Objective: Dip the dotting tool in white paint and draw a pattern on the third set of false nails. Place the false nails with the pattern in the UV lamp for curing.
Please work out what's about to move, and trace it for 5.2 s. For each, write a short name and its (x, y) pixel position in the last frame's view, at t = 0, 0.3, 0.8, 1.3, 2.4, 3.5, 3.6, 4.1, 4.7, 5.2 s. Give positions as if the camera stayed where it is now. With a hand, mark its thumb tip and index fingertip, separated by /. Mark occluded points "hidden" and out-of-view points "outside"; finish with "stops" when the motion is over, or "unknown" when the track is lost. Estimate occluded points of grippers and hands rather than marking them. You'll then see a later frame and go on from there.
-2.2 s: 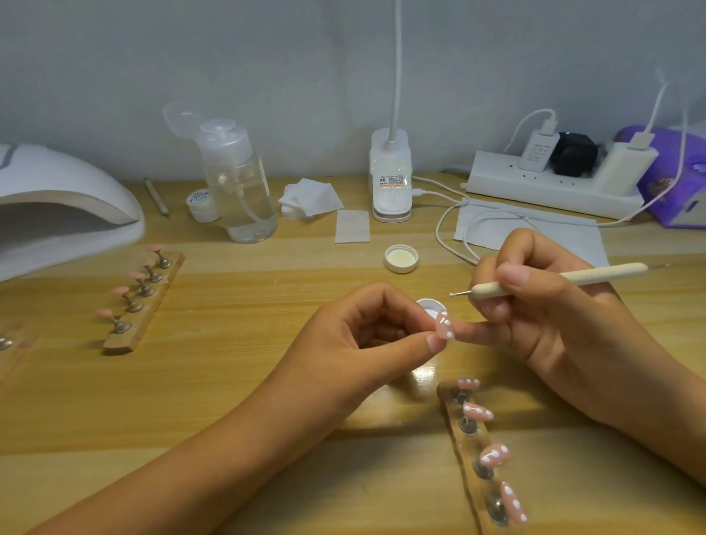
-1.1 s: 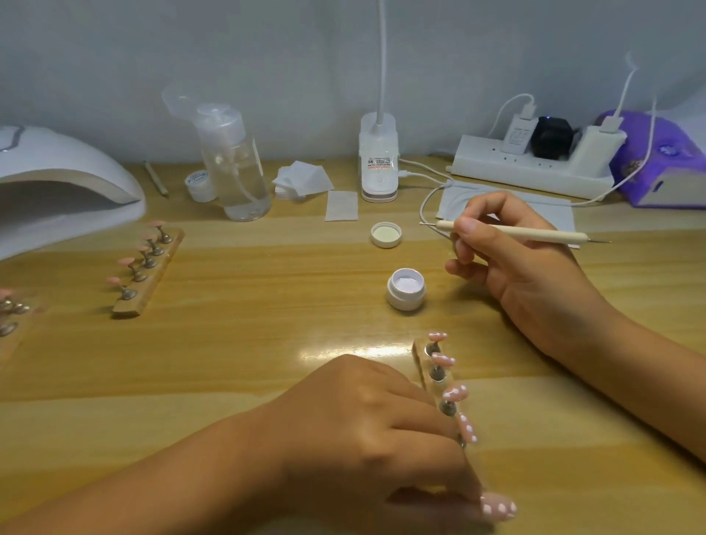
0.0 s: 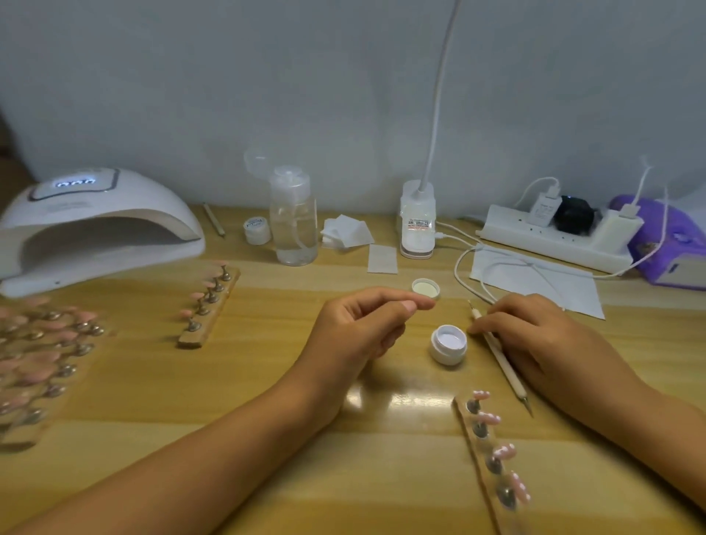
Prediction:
cream dotting tool: (500, 357) (501, 341) stops
holder strip with polka-dot nails: (492, 468) (492, 468) (657, 464) outside outside stops
left hand: (414, 304)/(436, 305) (411, 314)/(412, 320) (403, 324)/(397, 339) (598, 424)/(581, 417) outside outside outside outside outside outside
right hand: (503, 357)/(474, 337) (540, 404)/(499, 362) unknown

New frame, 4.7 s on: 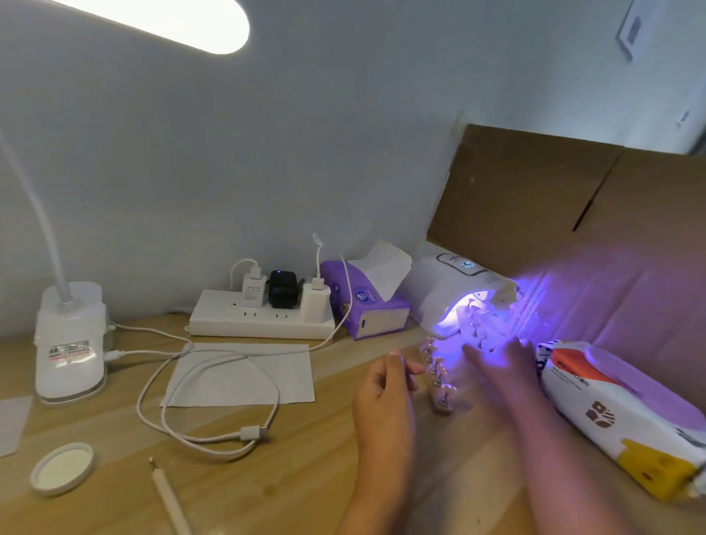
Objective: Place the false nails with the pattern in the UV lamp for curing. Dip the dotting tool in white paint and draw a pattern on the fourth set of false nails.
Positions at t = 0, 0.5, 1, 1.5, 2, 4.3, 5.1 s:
cream dotting tool: (173, 506) (173, 506) (173, 506) (173, 506) (173, 506) (173, 506) (185, 462)
holder strip with decorated nails: (482, 334) (486, 328) (493, 323) hidden hidden hidden hidden
right hand: (464, 348)/(492, 356) (467, 335)/(476, 349) (476, 339)/(481, 337) (474, 322)/(478, 323) (468, 357)/(461, 359) unknown

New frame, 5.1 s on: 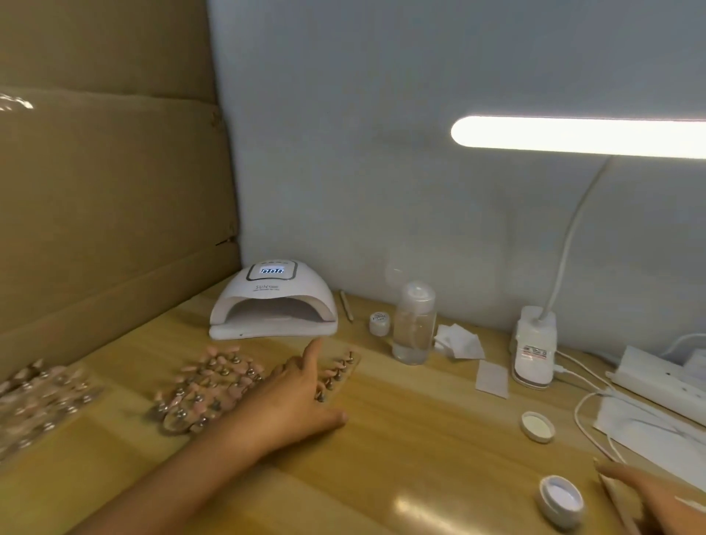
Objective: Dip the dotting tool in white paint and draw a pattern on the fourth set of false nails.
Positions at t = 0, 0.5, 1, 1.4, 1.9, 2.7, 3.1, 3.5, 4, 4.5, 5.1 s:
cream dotting tool: (664, 497) (685, 473) (705, 483) (684, 434) (639, 442) (606, 458) (669, 438) (684, 444) outside (693, 510) (686, 505)
holder strip with pink nails: (359, 471) outside outside outside outside stops
small pink false nail on stand: hidden hidden outside outside (541, 455) (535, 450) (544, 457) (548, 462) (565, 487) (572, 495) (569, 493)

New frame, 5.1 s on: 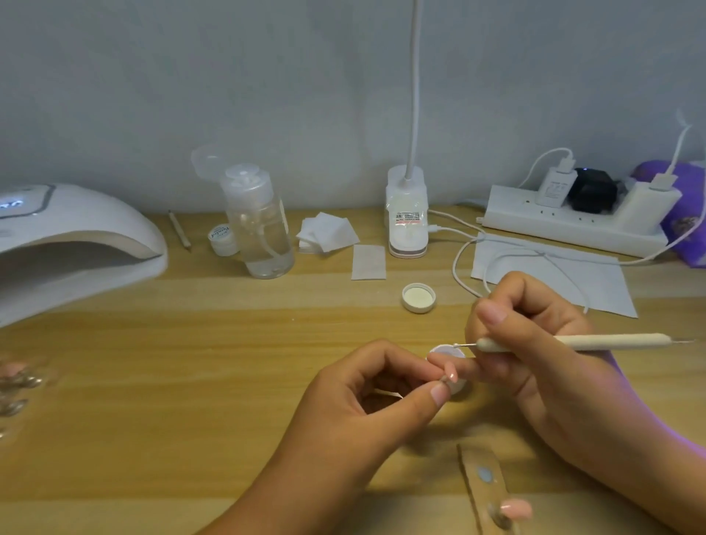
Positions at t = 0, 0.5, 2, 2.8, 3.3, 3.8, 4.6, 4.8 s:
cream dotting tool: (574, 343) (573, 340) (582, 353) (576, 360) (575, 360) (576, 358) (544, 288) (515, 307)
small pink false nail on stand: (450, 374) (449, 375) (456, 385) (457, 388) (457, 388) (458, 389) (456, 383) (461, 390)
left hand: (458, 405)/(451, 389) (457, 415)/(448, 396) (459, 408)/(456, 408) (458, 407)/(459, 406) (460, 409)/(461, 408) (460, 407)/(462, 404) (459, 405)/(458, 402) (462, 412)/(457, 409)
right hand: (492, 322)/(499, 334) (497, 323)/(514, 345) (486, 324)/(532, 365) (486, 340)/(520, 372) (489, 339)/(519, 371) (487, 338)/(519, 369) (493, 293)/(470, 319) (462, 319)/(460, 348)

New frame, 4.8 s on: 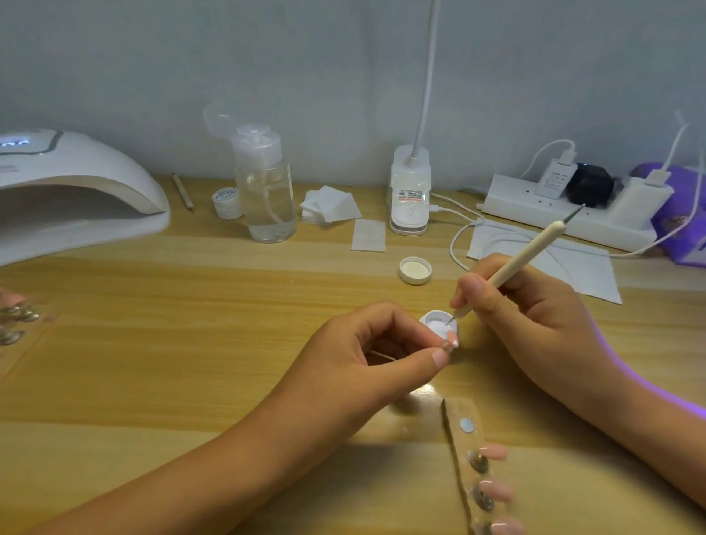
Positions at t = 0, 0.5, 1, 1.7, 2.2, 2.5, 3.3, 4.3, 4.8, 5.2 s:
cream dotting tool: (510, 269) (511, 270) (570, 296) (570, 297) (562, 300) (561, 302) (557, 303) (574, 284) (512, 259) (494, 267)
left hand: (452, 360)/(448, 357) (454, 365)/(454, 360) (454, 359)/(458, 348) (455, 358)/(459, 351) (456, 362)/(456, 357) (455, 363)/(458, 358) (457, 362)/(453, 357) (457, 362)/(458, 356) (458, 364)/(463, 360) (453, 367)/(464, 359)
right hand: (458, 280)/(454, 309) (457, 282)/(451, 304) (504, 272)/(509, 276) (486, 285)/(498, 293) (471, 293)/(516, 313) (477, 294)/(514, 313) (475, 296)/(509, 317) (510, 254)/(510, 279) (459, 287)/(456, 286) (444, 298)/(445, 293)

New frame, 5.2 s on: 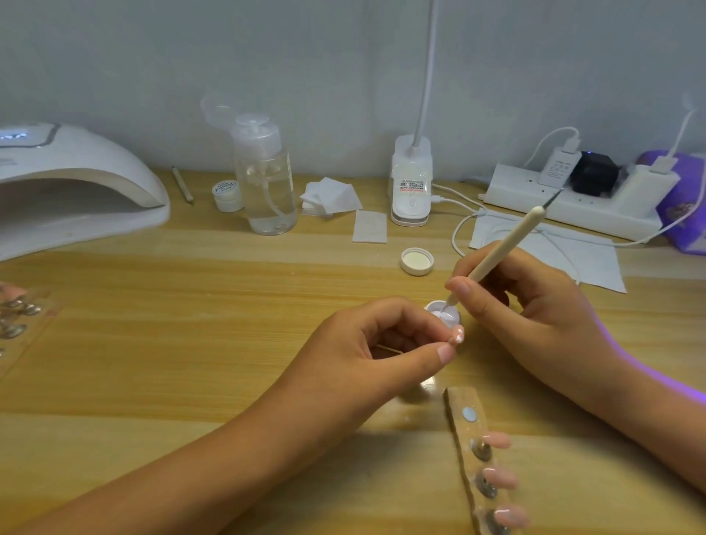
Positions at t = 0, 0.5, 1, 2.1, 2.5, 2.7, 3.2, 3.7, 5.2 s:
cream dotting tool: (496, 255) (490, 259) (585, 282) (568, 294) (567, 295) (566, 294) (576, 270) (569, 253) (492, 268)
small pink false nail on stand: (458, 334) (440, 311) (448, 324) (450, 327) (448, 327) (449, 327) (479, 379) (485, 396) (491, 395)
pink false nail on stand: (495, 440) (495, 440) (495, 440) (495, 440) (495, 440) (495, 440) (495, 440) (495, 440) (426, 297)
left hand: (456, 355)/(467, 347) (445, 337)/(449, 323) (457, 344)/(451, 331) (455, 343)/(454, 335) (454, 345)/(451, 335) (456, 344)/(452, 336) (487, 404)/(484, 390) (509, 418)/(500, 404) (433, 323)/(439, 305)
right hand: (446, 287)/(447, 282) (450, 294)/(441, 294) (494, 282)/(524, 297) (483, 294)/(510, 305) (481, 295)/(509, 306) (480, 294)/(508, 305) (496, 255)/(525, 273) (498, 241)/(481, 218) (445, 289)/(441, 303)

